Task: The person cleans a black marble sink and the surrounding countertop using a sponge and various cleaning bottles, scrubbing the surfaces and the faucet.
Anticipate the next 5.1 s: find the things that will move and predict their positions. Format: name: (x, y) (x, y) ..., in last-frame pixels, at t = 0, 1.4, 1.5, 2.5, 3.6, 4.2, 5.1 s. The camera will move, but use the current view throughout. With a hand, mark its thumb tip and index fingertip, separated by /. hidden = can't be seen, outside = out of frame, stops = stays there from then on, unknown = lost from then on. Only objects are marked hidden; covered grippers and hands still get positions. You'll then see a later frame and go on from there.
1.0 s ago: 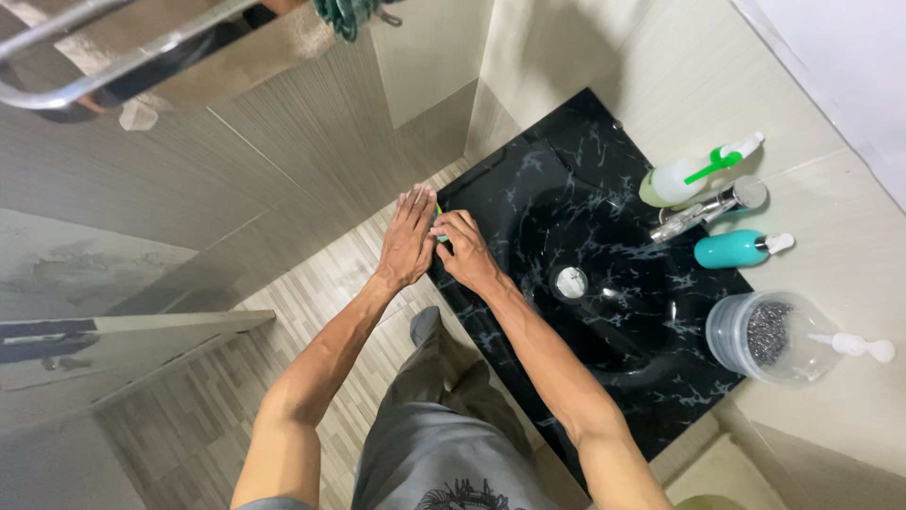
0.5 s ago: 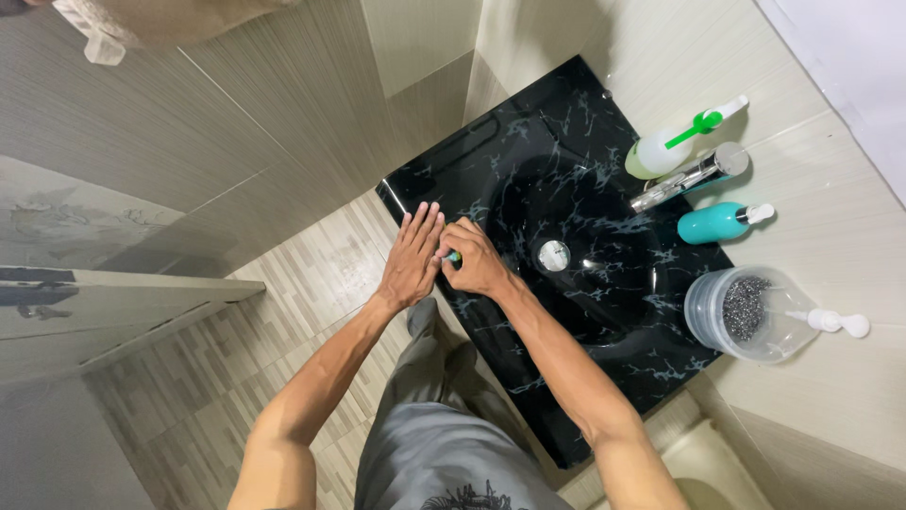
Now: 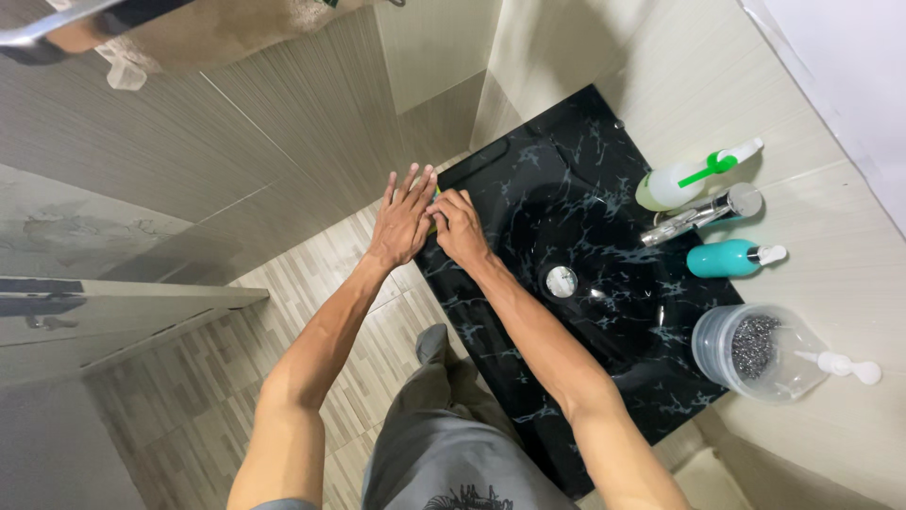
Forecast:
yellow-green sponge: (433, 205) (480, 177) (485, 188) (511, 144) (497, 138) (445, 169) (390, 211)
left hand: (429, 216)/(433, 175) (480, 186)/(471, 148) (485, 199)/(477, 160) (513, 152)/(502, 114) (502, 149)/(482, 120) (448, 184)/(435, 171) (387, 220)/(386, 201)
right hand: (434, 215)/(430, 210) (487, 182)/(481, 180) (490, 195)/(484, 195) (515, 151)/(511, 144) (502, 149)/(495, 141) (451, 181)/(444, 172) (394, 216)/(381, 208)

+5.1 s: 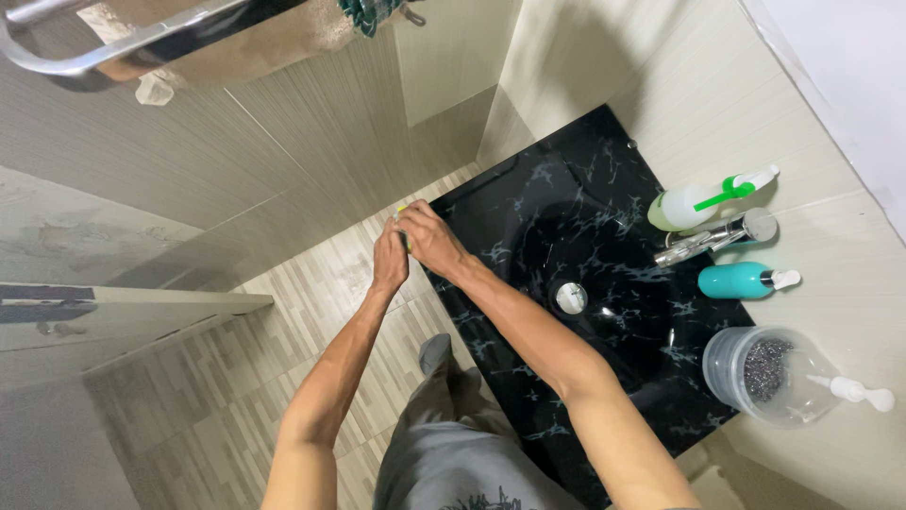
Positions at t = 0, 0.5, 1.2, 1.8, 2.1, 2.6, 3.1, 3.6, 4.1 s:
yellow-green sponge: (405, 227) (418, 216) (520, 207) (450, 252) (426, 269) (458, 256) (515, 223) (504, 259) (502, 292)
left hand: (401, 235)/(401, 216) (420, 227)/(406, 189) (517, 218)/(514, 177) (448, 265)/(439, 224) (426, 284)/(413, 249) (458, 264)/(448, 224) (515, 231)/(509, 192) (502, 269)/(498, 229) (499, 302)/(497, 263)
right hand: (409, 232)/(397, 224) (427, 230)/(418, 224) (527, 219)/(519, 211) (461, 259)/(448, 258) (440, 283)/(426, 280) (470, 258)/(457, 255) (524, 224)/(519, 221) (513, 258)/(507, 255) (504, 294)/(504, 288)

